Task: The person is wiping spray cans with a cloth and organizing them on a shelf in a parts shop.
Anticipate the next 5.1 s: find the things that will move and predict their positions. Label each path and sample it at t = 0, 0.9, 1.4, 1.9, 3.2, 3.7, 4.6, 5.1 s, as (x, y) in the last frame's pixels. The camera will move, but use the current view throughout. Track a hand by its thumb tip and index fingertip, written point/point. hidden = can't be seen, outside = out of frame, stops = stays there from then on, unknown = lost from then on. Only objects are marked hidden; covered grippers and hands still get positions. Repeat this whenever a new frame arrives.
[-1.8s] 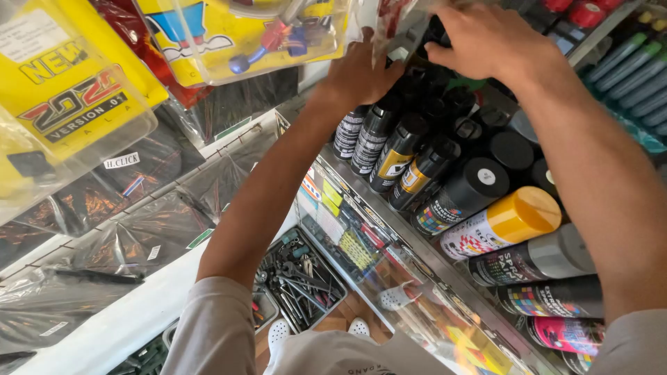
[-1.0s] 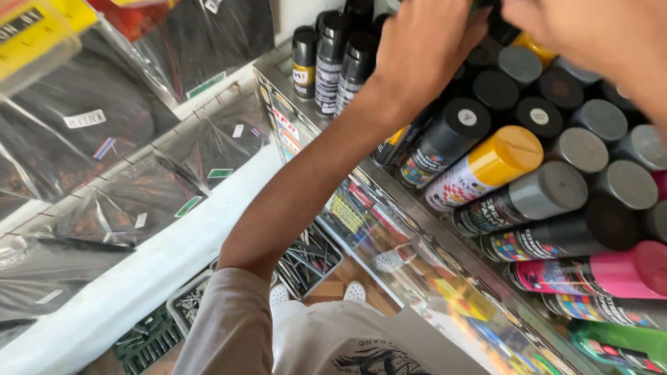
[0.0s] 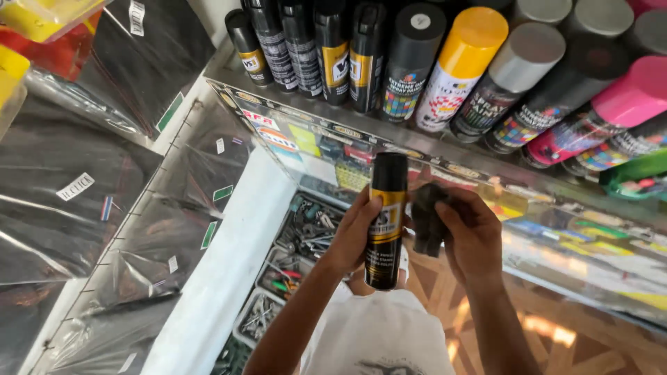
black and gold VS1 spray can: (386, 222) (501, 272) (523, 267) (455, 240) (498, 223) (475, 218) (466, 221) (458, 216)
dark grey cloth: (428, 217) (528, 283) (532, 280) (456, 259) (515, 238) (482, 263) (484, 217) (458, 256)
left hand: (385, 192)/(392, 170) (506, 259)/(517, 243) (523, 253)/(523, 230) (440, 230)/(448, 208) (482, 229)/(483, 208) (466, 214)/(466, 184) (454, 224)/(452, 196) (447, 218)/(444, 181)
right hand: (437, 200)/(448, 182) (539, 273)/(529, 256) (516, 334)/(532, 283) (430, 314)/(447, 263) (498, 298)/(503, 243) (469, 325)/(469, 271) (451, 275)/(473, 217) (443, 313)/(450, 260)

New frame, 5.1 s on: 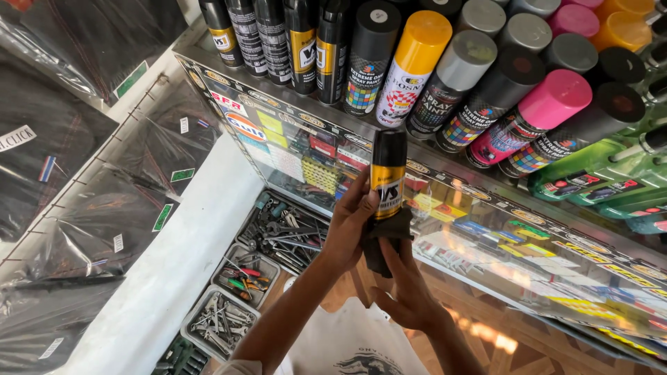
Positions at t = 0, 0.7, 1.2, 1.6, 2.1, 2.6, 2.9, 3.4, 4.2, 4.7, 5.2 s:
black and gold VS1 spray can: (387, 198) (395, 207) (386, 216) (364, 213) (383, 221) (365, 205) (358, 208) (352, 208) (376, 235) (368, 247) (376, 266)
dark grey cloth: (387, 235) (401, 227) (391, 244) (379, 235) (397, 213) (388, 267) (385, 274) (381, 280) (407, 219) (380, 219) (399, 218)
left hand: (375, 197)/(378, 169) (379, 218)/(388, 196) (376, 227)/(379, 204) (360, 216)/(369, 197) (371, 218)/(385, 209) (379, 228)/(373, 201) (365, 221)/(364, 195) (357, 218)/(358, 196) (379, 254)/(376, 220) (376, 262)/(368, 224) (384, 291)/(385, 259)
right hand: (372, 288)/(379, 238) (383, 275)/(398, 221) (371, 285)/(387, 231) (365, 292)/(375, 233) (374, 263)/(397, 204) (416, 284)/(377, 245) (418, 280)/(374, 254) (405, 272)/(380, 261) (374, 274)/(386, 218) (364, 272)/(386, 219) (393, 261)/(394, 213)

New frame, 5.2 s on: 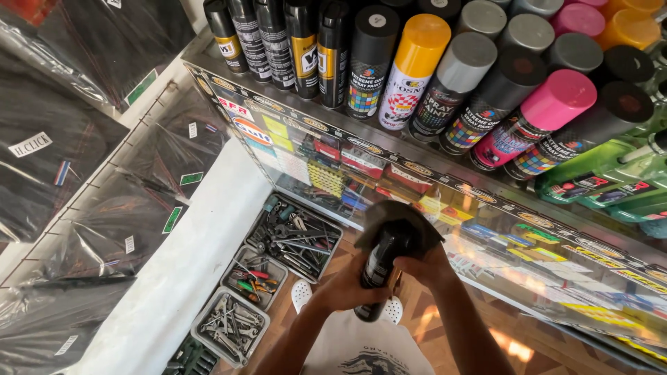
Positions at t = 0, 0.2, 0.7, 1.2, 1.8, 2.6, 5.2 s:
black and gold VS1 spray can: (379, 269) (378, 252) (389, 246) (386, 265) (383, 287) (370, 283) outside
dark grey cloth: (401, 221) (412, 217) (419, 219) (408, 222) (390, 232) (393, 236) outside
left hand: (387, 295)/(388, 262) (386, 277)/(385, 241) (393, 285)/(394, 238) (392, 290)/(398, 260) (371, 299)/(400, 291) (364, 301)/(388, 287) outside
right hand: (395, 264)/(396, 216) (390, 250)/(394, 220) (397, 260)/(413, 215) (394, 254)/(405, 225) (399, 275)/(387, 236) (388, 271)/(397, 234) outside

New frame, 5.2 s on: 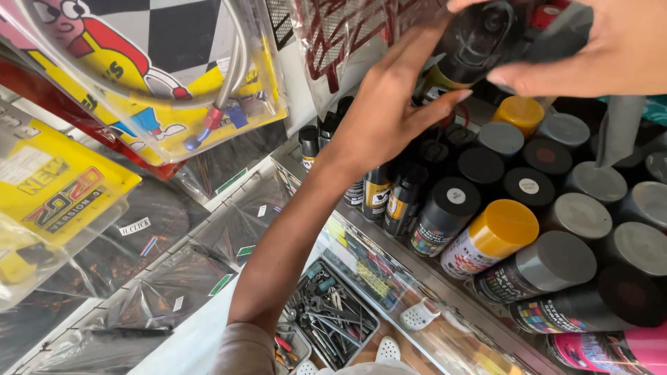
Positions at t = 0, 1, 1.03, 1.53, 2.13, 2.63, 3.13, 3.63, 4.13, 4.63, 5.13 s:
black and gold VS1 spray can: (467, 54) (385, 72) (385, 72) (372, 86) (368, 97) (367, 96) (370, 97) (371, 94) (369, 92) (370, 93) (371, 97)
dark grey cloth: (619, 127) (460, 109) (458, 109) (438, 112) (422, 107) (420, 108) (425, 113) (426, 113) (424, 112) (425, 112) (433, 127)
left hand: (459, 98)/(455, 22) (377, 87)/(374, 47) (374, 87)/(372, 51) (346, 94)/(350, 79) (354, 112)/(352, 90) (351, 109)/(340, 87) (338, 90)/(340, 87) (354, 101)/(353, 82) (356, 102)/(364, 88) (355, 101)/(364, 88) (361, 103)/(368, 88)
right hand: (507, 78)/(462, 3) (411, 72)/(407, 45) (410, 73)/(406, 48) (393, 91)/(379, 67) (386, 102)/(372, 82) (384, 106)/(371, 78) (384, 106)/(378, 81) (385, 101)/(377, 77) (381, 99)/(376, 77) (384, 103)/(379, 74) (408, 122)/(403, 94)

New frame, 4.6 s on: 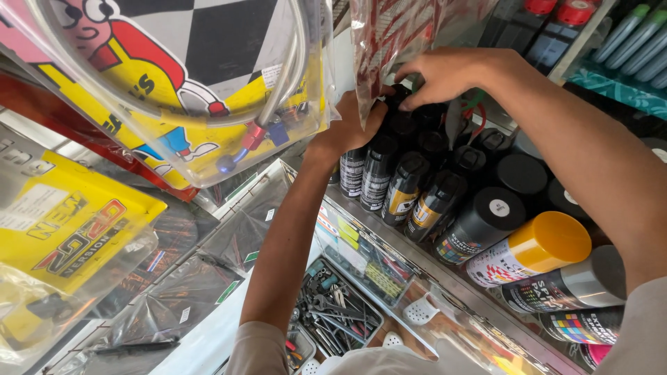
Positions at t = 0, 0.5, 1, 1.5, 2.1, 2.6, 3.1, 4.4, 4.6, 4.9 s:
black and gold VS1 spray can: (395, 98) (398, 103) (398, 111) (398, 111) (398, 111) (398, 111) hidden hidden hidden hidden
black and gold VS1 spray can: (429, 117) (429, 113) (454, 94) (526, 88) (388, 334) outside outside outside outside outside
dark grey cloth: (453, 120) (462, 137) (537, 125) outside (466, 367) outside hidden outside outside outside
left hand: (380, 107)/(389, 92) (386, 109)/(394, 93) (415, 131)/(401, 96) (563, 165)/(541, 59) (394, 367)/(410, 332) outside outside outside outside outside
right hand: (410, 110)/(404, 77) (436, 131)/(430, 99) (486, 104)/(475, 55) (635, 114)/(605, 100) (471, 342)/(465, 312) outside/(436, 366) outside outside outside outside

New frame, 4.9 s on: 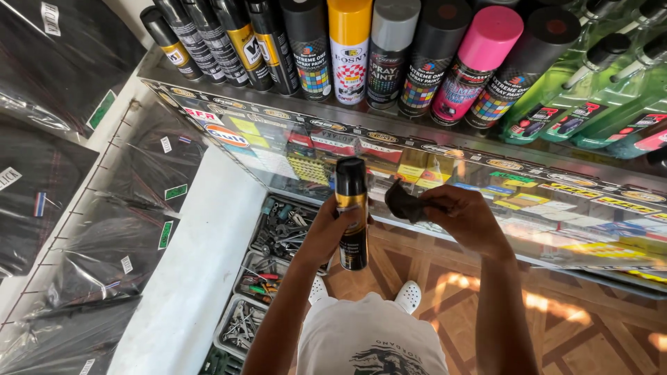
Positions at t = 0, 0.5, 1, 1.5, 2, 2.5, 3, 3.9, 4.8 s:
black and gold VS1 spray can: (352, 214) (378, 226) (366, 216) (363, 217) (362, 209) (363, 206) (365, 199) (392, 208) (386, 212)
dark grey cloth: (406, 203) (392, 240) (377, 230) (390, 226) (387, 229) (390, 235) (392, 234) (419, 191) (413, 218)
left hand: (363, 209)/(365, 199) (371, 212)/(384, 212) (348, 206)/(373, 209) (358, 212)/(370, 201) (348, 202)/(365, 200) (360, 205)/(370, 199) (356, 195)/(370, 196) (391, 226)/(392, 199) (380, 215)/(391, 204)
right hand: (427, 215)/(421, 197) (382, 251)/(380, 225) (361, 284)/(371, 231) (364, 301)/(376, 239) (361, 299)/(375, 240) (364, 302)/(378, 243) (364, 302)/(380, 243) (382, 266)/(401, 205) (383, 288)/(400, 226)

